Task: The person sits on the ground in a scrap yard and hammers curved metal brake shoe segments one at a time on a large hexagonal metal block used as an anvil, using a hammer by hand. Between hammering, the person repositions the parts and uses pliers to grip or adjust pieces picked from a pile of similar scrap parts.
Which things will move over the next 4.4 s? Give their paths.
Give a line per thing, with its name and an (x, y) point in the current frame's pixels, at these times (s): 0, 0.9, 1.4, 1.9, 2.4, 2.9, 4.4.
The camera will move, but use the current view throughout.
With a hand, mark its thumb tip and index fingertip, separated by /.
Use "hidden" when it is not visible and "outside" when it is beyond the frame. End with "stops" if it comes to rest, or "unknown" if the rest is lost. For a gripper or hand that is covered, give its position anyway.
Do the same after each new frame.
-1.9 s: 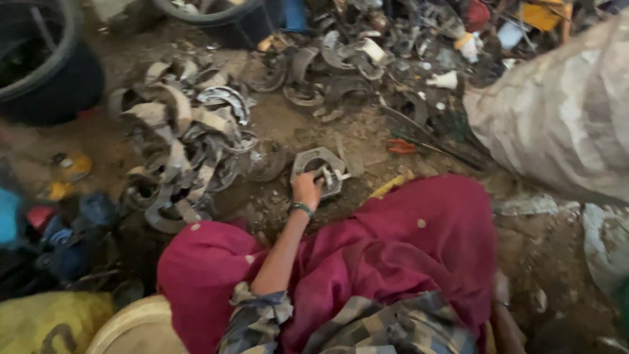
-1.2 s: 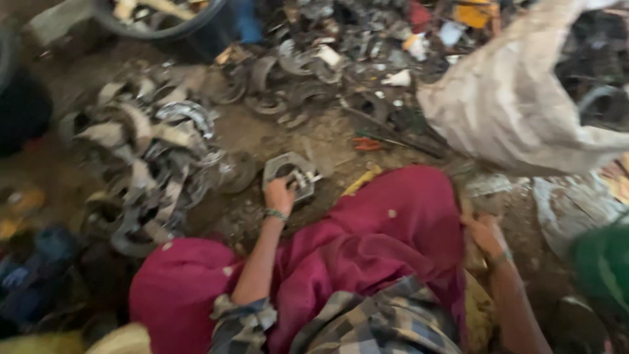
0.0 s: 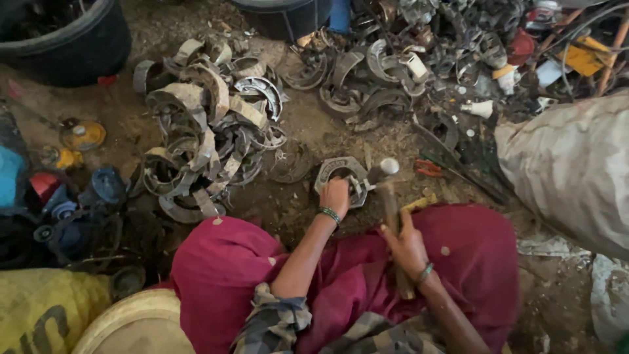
wooden-handled hammer: (391, 214) (453, 186) (434, 187) (397, 198) (389, 201) (491, 178) (390, 203)
left hand: (344, 187)/(341, 193) (347, 190)/(346, 189) (348, 188)/(346, 187) stops
right hand: (382, 225)/(399, 207) (426, 220)/(446, 206) (419, 216)/(431, 209) (388, 216)/(405, 203) (390, 218)/(406, 208) (440, 207)/(447, 209) (384, 220)/(400, 207)

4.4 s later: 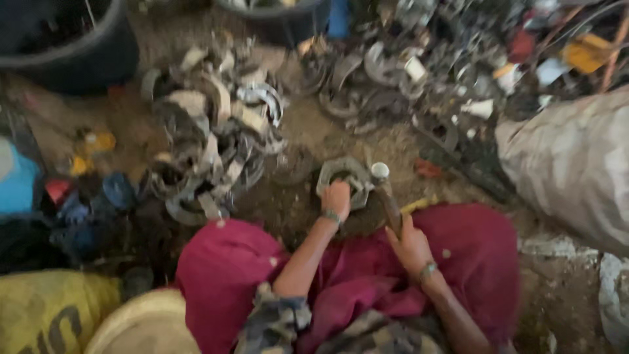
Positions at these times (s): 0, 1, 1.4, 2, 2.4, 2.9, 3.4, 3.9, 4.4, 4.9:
wooden-handled hammer: (390, 208) (477, 174) (396, 199) (392, 206) (525, 164) (453, 176) (405, 197) (399, 203) (518, 167) (472, 173)
right hand: (385, 225)/(400, 212) (447, 212)/(460, 208) (388, 218)/(404, 205) (384, 219)/(401, 212) (469, 212)/(480, 198) (436, 211)/(446, 204) (395, 214)/(410, 206) (392, 219)/(406, 210) (461, 205)/(468, 196) (449, 208)/(453, 206)

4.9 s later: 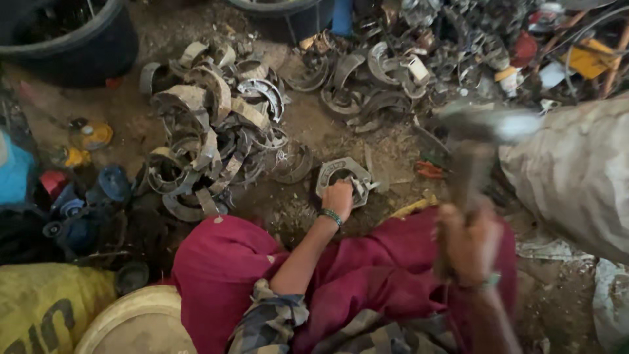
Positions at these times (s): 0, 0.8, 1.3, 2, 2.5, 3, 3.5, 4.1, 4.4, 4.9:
wooden-handled hammer: (472, 175) (415, 220) (409, 237) stops
small metal part with pale fittings: (356, 185) (355, 182) (386, 192) (403, 211) (400, 222) (400, 222) (398, 221) (386, 217) (390, 223) (391, 234)
left hand: (349, 188)/(349, 189) (348, 183)/(349, 177) (380, 195)/(378, 189) (395, 211)/(403, 204) (403, 233)/(403, 227) (404, 230)/(397, 220) (392, 212)/(396, 213) (396, 223)/(391, 221) (401, 235)/(399, 226) (398, 245)/(395, 234)
right hand: (447, 210)/(451, 208) (407, 217)/(401, 228) (407, 210)/(409, 193) (420, 222)/(419, 212) (425, 221)/(414, 218) (423, 215)/(412, 221) (427, 212)/(419, 206) (406, 226)/(406, 215) (403, 228)/(398, 237) (404, 229)/(398, 239)

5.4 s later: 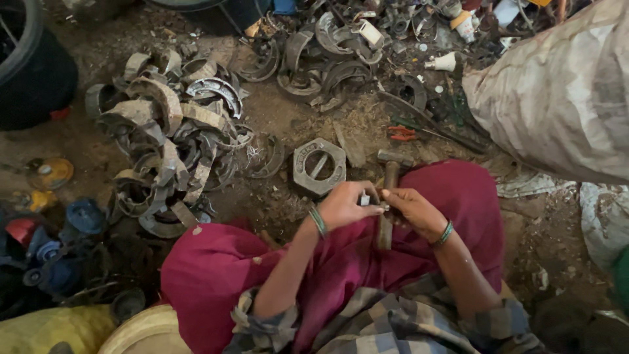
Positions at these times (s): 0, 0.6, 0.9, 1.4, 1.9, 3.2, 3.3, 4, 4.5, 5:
wooden-handled hammer: (388, 199) (386, 196) (387, 193) (397, 186) (384, 179) (386, 167) (379, 172) (366, 181) (392, 170) (415, 160)
small metal part with pale fittings: (371, 200) (328, 165) (327, 169) (325, 159) stops
left hand: (381, 210)/(376, 197) (338, 170)/(330, 159) (331, 175)/(332, 164) (328, 170)/(329, 163) (330, 167)/(330, 165) (329, 169)/(329, 166) (329, 169)/(329, 167) (327, 169)/(328, 164) (325, 177)/(328, 169) (326, 174)/(327, 168)
right hand: (386, 192)/(383, 208) (379, 196)/(391, 176) (375, 210)/(400, 178) (390, 174)/(394, 167) (379, 200)/(395, 172) (379, 195)/(398, 166) (371, 196)/(387, 171) (367, 200)/(383, 173) (378, 193)/(396, 170) (394, 188)/(415, 168)

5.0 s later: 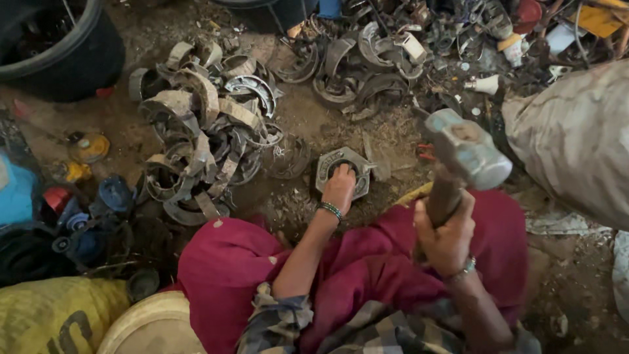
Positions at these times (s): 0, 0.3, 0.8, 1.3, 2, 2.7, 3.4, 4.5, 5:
wooden-handled hammer: (447, 187) (395, 194) (407, 213) (407, 211) (387, 196) (412, 207) (405, 219) stops
small metal part with pale fittings: (349, 170) (347, 168) (345, 174) (347, 178) (346, 172) (351, 173) (322, 138) (332, 165) (377, 190)
left hand: (348, 183)/(350, 177) (350, 171)/(347, 170) (356, 174)/(346, 164) (363, 187)/(346, 173) (351, 182)/(351, 183) (358, 175)/(352, 171) (316, 135)/(321, 135) (333, 159)/(333, 153) (377, 196)/(378, 190)
right hand: (418, 210)/(444, 193) (387, 217)/(402, 198) (396, 218)/(401, 211) (395, 218)/(400, 211) (383, 218)/(397, 201) (402, 212)/(416, 202) (366, 165)/(370, 153) outside (403, 204)/(410, 184)

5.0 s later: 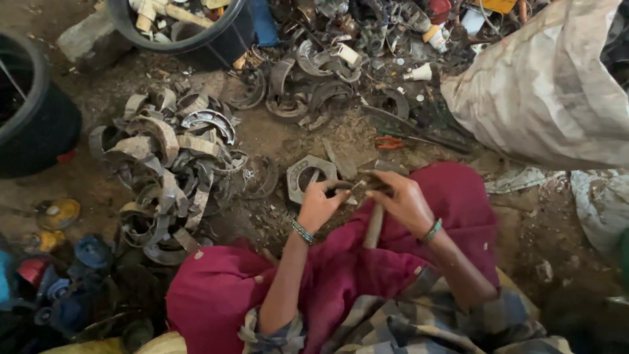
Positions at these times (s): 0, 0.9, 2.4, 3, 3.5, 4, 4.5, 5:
small metal part with pale fittings: (346, 187) (349, 189) (314, 182) (336, 207) hidden hidden hidden hidden
small dark rounded metal part: hidden hidden hidden hidden hidden hidden (252, 162) (202, 174)
left hand: (348, 193)/(349, 187) (353, 194)/(356, 185) (325, 182)/(322, 177) (340, 211)/(339, 204) (113, 117)/(41, 122) (281, 147)/(257, 132) (269, 157)/(248, 147) (213, 168)/(194, 168)
right hand: (371, 193)/(373, 173) (373, 191)/(371, 180) (459, 156)/(470, 133) (385, 184)/(388, 176) (380, 175)/(380, 164) (384, 180)/(384, 172) (387, 185)/(387, 178) (387, 186)/(387, 180)

